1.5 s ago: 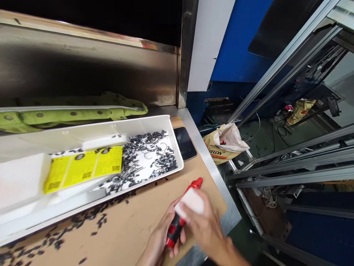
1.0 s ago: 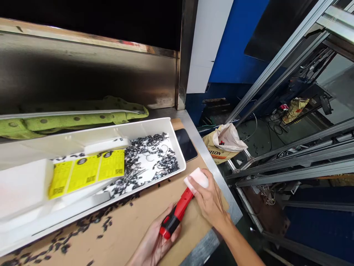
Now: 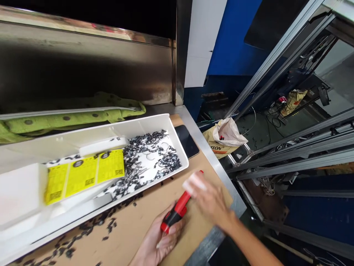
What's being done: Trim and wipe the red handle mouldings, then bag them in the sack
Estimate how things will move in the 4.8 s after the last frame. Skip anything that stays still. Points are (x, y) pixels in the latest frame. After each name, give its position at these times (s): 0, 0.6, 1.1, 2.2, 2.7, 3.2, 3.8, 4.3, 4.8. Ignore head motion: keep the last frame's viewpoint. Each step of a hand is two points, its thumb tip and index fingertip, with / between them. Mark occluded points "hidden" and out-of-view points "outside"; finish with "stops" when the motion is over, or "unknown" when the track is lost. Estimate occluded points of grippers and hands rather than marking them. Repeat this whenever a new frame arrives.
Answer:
red handle moulding with black grip: (181, 204) (190, 208) (182, 202) (179, 211) (193, 196) (182, 223) (192, 214) (189, 206) (179, 207)
white wiping sponge: (194, 184) (203, 181) (201, 171) (189, 208) (192, 214) (193, 211) (215, 195) (211, 185) (205, 177)
left hand: (179, 211)/(179, 221) (186, 207)/(189, 216) (178, 212)/(180, 219) (181, 215)/(176, 219) (189, 225)/(188, 215) (177, 233)/(180, 228) (176, 230)/(180, 225) (179, 228)/(180, 226) (175, 205)/(175, 207)
right hand: (194, 202)/(183, 190) (200, 202)/(190, 190) (194, 195)/(187, 183) (188, 208)/(181, 191) (197, 212)/(188, 196) (201, 210)/(192, 197) (212, 193)/(205, 183) (210, 193)/(203, 182) (206, 194)/(197, 182)

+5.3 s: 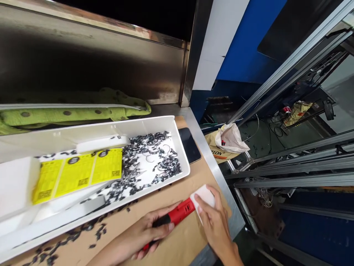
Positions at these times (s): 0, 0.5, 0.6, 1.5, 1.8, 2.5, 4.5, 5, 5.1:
white wiping sponge: (202, 199) (187, 221) (201, 200) (202, 190) (202, 191) (201, 190) hidden hidden hidden
left hand: (178, 224)/(176, 208) (181, 228)/(180, 209) (181, 228)/(179, 210) (171, 207)/(175, 208) (172, 210)/(174, 208) unknown
right hand: (203, 209)/(195, 196) (194, 221)/(184, 207) (194, 222)/(185, 207) (204, 206)/(193, 193) (204, 207)/(193, 194) (203, 207)/(193, 194) outside unknown

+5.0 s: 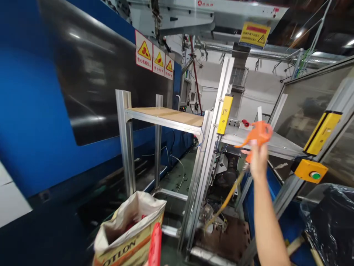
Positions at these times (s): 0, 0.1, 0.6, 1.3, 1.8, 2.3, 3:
red handle moulding with black grip: hidden hidden (185, 225) (174, 244) (172, 234) (170, 240) (164, 255)
orange air blow gun: (258, 137) (275, 151) outside outside outside (217, 245) outside
right hand: (252, 144)/(251, 138) (265, 158)/(264, 146) outside/(227, 262) outside/(222, 257) outside outside outside

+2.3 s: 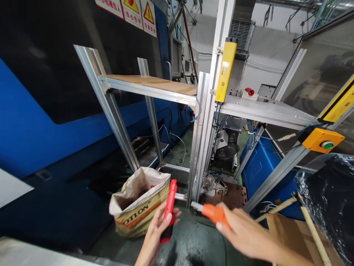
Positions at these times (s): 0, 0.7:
red handle moulding with black grip: (169, 209) (166, 220)
orange air blow gun: (215, 214) (210, 240)
left hand: (172, 213)/(169, 202) (166, 227)/(172, 212)
right hand: (217, 243)/(213, 230) (219, 251)/(213, 235)

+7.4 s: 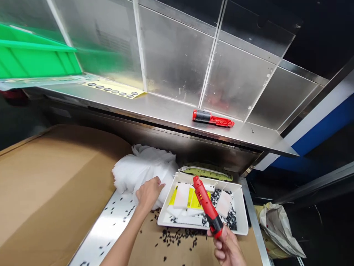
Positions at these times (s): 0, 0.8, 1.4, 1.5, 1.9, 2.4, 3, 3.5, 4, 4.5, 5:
red handle moulding with black grip: (210, 208) (206, 211) (208, 216) (207, 216) (205, 220) (203, 224) (200, 230) (201, 231) (203, 232) (204, 233) (199, 227)
white foam sleeve: hidden (173, 180) (177, 195) (178, 197) (191, 209) (188, 205) (190, 205) (185, 198) (188, 199) (188, 202) (188, 211)
left hand: (165, 183)/(161, 183) (164, 188)/(164, 183) (173, 200)/(174, 189) (184, 203)/(180, 196) (196, 214)/(190, 205) (194, 214)/(188, 201) (183, 197)/(189, 197) (183, 200)/(185, 196) (185, 201)/(187, 197) (185, 205)/(189, 194) (196, 225)/(197, 210)

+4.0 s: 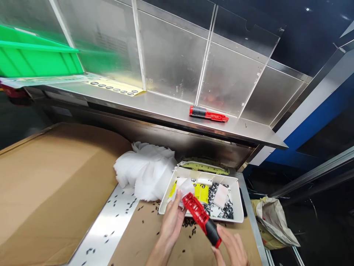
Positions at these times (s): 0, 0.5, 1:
white foam sleeve: (185, 189) (186, 192) (186, 201)
left hand: (182, 191)/(185, 187) (183, 195)/(186, 186) (193, 212)/(194, 200)

